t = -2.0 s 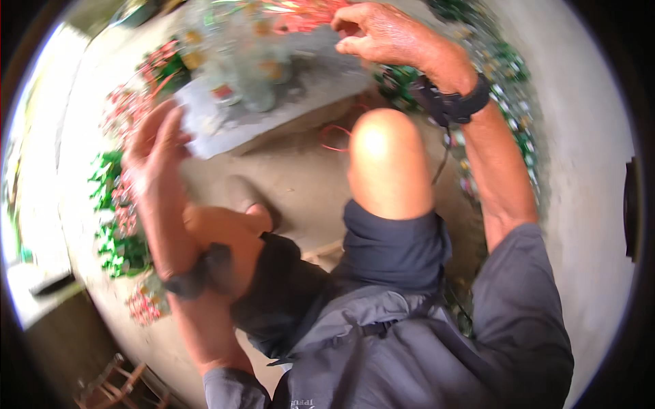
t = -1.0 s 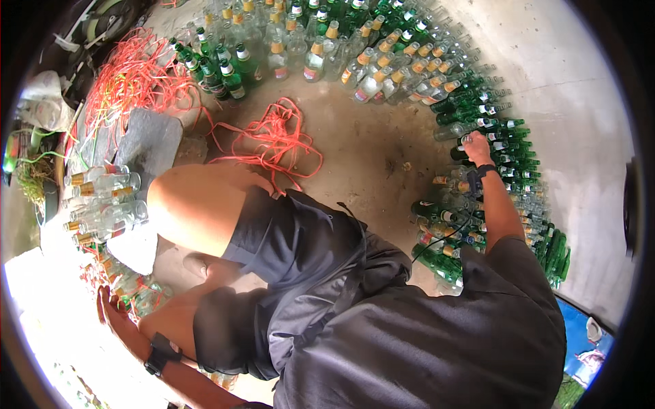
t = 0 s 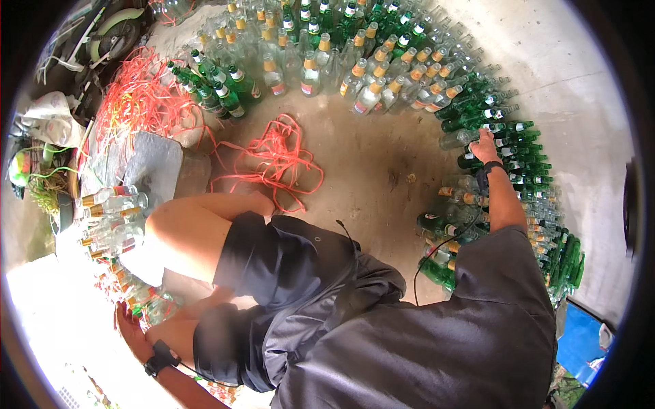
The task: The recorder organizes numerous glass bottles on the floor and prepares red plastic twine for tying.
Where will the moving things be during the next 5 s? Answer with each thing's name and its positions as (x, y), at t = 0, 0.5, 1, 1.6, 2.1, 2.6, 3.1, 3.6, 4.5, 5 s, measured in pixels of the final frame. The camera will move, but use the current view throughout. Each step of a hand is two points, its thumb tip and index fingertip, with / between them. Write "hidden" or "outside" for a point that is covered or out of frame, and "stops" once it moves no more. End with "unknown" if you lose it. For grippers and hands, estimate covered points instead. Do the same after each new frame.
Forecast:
clear glass bottle without neck label: (456, 139) (457, 139) (454, 143) (453, 143) (397, 138) (213, 134) (132, 223) (147, 265) (130, 265) (132, 255)
left hand: (121, 309)/(117, 300) (128, 312)/(119, 300) (123, 305)/(119, 297) (121, 302)/(121, 299) (122, 297)/(121, 291) (136, 270)/(134, 259) (137, 242)/(115, 233) (150, 266)/(141, 265) (112, 268)/(115, 274) (115, 258)/(116, 264)
right hand: (474, 143)/(482, 129) (473, 140)/(481, 131) (469, 138)/(475, 136) (462, 141)/(464, 136) (416, 128)/(420, 121) (218, 114)/(209, 102) (118, 238)/(107, 235) (137, 266)/(124, 260) (167, 252)/(160, 241) (165, 253)/(156, 242)

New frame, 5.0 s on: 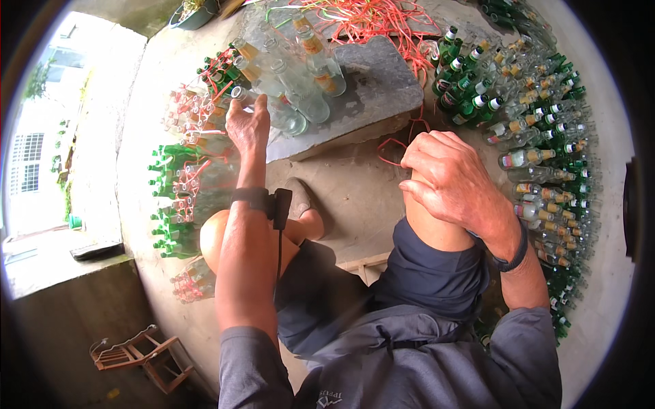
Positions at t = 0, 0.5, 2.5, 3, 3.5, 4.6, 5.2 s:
left hand: (263, 98)/(253, 103) (264, 93)/(254, 99) (228, 132)/(222, 124) (209, 156)/(204, 148) (223, 158)/(217, 151) (220, 155)/(215, 144) (236, 160)/(231, 147)
right hand: (412, 185)/(417, 167) (412, 185)/(417, 168) (531, 250)/(535, 247) (549, 249)/(559, 242) (553, 246)/(560, 238) (546, 224)/(556, 214) (538, 215)/(544, 215)

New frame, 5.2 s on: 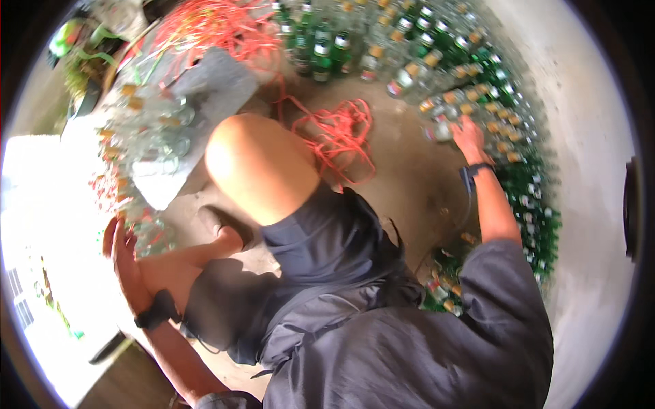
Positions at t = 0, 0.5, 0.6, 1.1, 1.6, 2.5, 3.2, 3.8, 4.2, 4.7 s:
frosted clear bottle with gold neck label: (442, 131) (383, 114) (348, 98) (193, 112) (169, 128) (168, 129) (177, 120) (177, 120) (187, 116) (179, 120)
left hand: (124, 224)/(120, 216) (122, 216)/(123, 210) (123, 214)/(124, 207) (122, 212)/(123, 203) (119, 212)/(120, 203) (118, 214)/(121, 204) (120, 211)/(122, 202) (130, 182)/(123, 179) (158, 176)/(149, 167) (161, 174)/(156, 158)
right hand: (454, 124)/(462, 120) (403, 92)/(410, 83) (369, 75)/(374, 66) (179, 88)/(185, 73) (146, 115)/(146, 101) (139, 118)/(139, 104) (168, 109)/(163, 94) (202, 121)/(198, 102) (207, 128)/(199, 108) (190, 137)/(187, 112)

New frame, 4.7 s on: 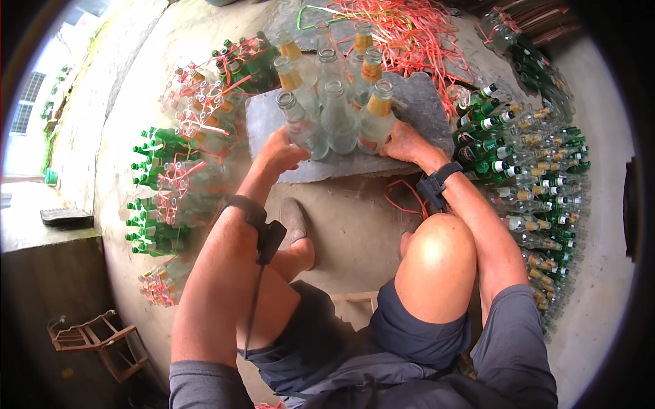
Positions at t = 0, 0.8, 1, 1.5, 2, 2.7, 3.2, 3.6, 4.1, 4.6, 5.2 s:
clear bottle with gold neck label: hidden (516, 282) (516, 282) (516, 282) (516, 282) (516, 282) (514, 282) (513, 284) (511, 281) (511, 283) (494, 261)
left hand: (310, 154)/(310, 128) (296, 168)/(288, 152) (313, 183)/(307, 174) (355, 207)/(347, 194) (326, 205)/(326, 191) (293, 195)/(299, 180) (291, 197)/(298, 185) (291, 199)/(297, 186) (299, 207)/(300, 190) (303, 221)/(305, 202) (283, 217)/(290, 201)
right hand: (367, 146)/(373, 115) (456, 212)/(455, 207) (458, 256)/(457, 256) (457, 283)/(456, 284) (526, 294)/(535, 292) (525, 292)/(535, 285) (524, 290)/(531, 286) (519, 290)/(526, 288) (519, 289)/(525, 285) (520, 288)/(525, 285) (510, 267)/(516, 263)

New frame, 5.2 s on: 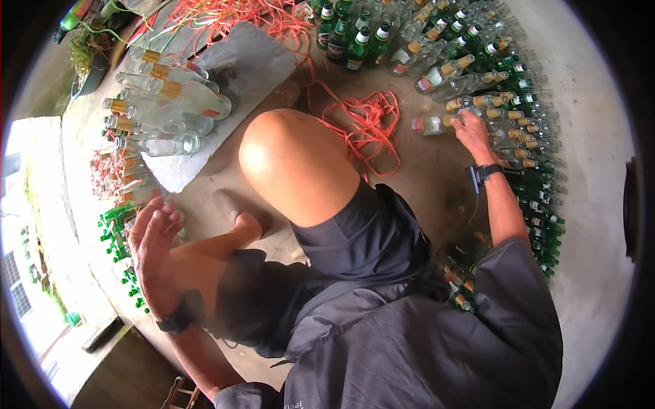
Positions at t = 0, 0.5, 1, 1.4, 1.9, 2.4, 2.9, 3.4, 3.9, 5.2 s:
clear bottle with gold neck label: (432, 125) (418, 112) (424, 109) stops
knotted bundle of red plastic twine: (368, 121) (368, 121) (368, 121) (368, 121) (369, 120) (366, 117) (362, 119) (365, 120) (378, 116) (382, 150)
left hand: (156, 212)/(161, 199) (158, 214)/(163, 199) (163, 207)/(169, 194) (167, 205)/(171, 192) (170, 201)/(176, 189) (171, 202)/(177, 190) (177, 197)/(181, 186) (178, 194)/(182, 182) (179, 195)/(182, 183) (374, 170)/(369, 153)
right hand: (454, 120)/(459, 114) (435, 103)/(443, 99) (409, 139)/(414, 139) (382, 145)/(382, 141) (386, 153)/(387, 151) (380, 130)/(382, 134) (376, 122)/(374, 118) (382, 120)/(381, 117) (402, 119)/(397, 115) (407, 147)/(390, 133)

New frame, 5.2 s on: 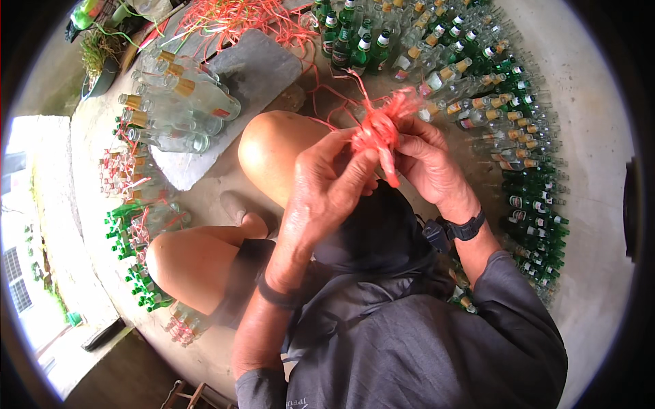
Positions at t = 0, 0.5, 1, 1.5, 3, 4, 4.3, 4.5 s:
knotted bundle of red plastic twine: (378, 129) (352, 116) (355, 118) (366, 125) (365, 123) (346, 119) (357, 125) (365, 127)
left hand: (373, 154)/(369, 142) (329, 128)/(348, 150) (335, 128)/(359, 147) (361, 139)/(365, 145) (359, 144)/(354, 127) (334, 130)/(329, 118) (346, 131)/(341, 117) (351, 136)/(343, 120)
right hand: (404, 135)/(388, 124) (387, 134)/(389, 100) (383, 139)/(384, 131) (397, 139)/(403, 126) (419, 126)/(415, 127) (438, 169)/(432, 177) (502, 159)/(486, 173) (519, 149)/(505, 162)

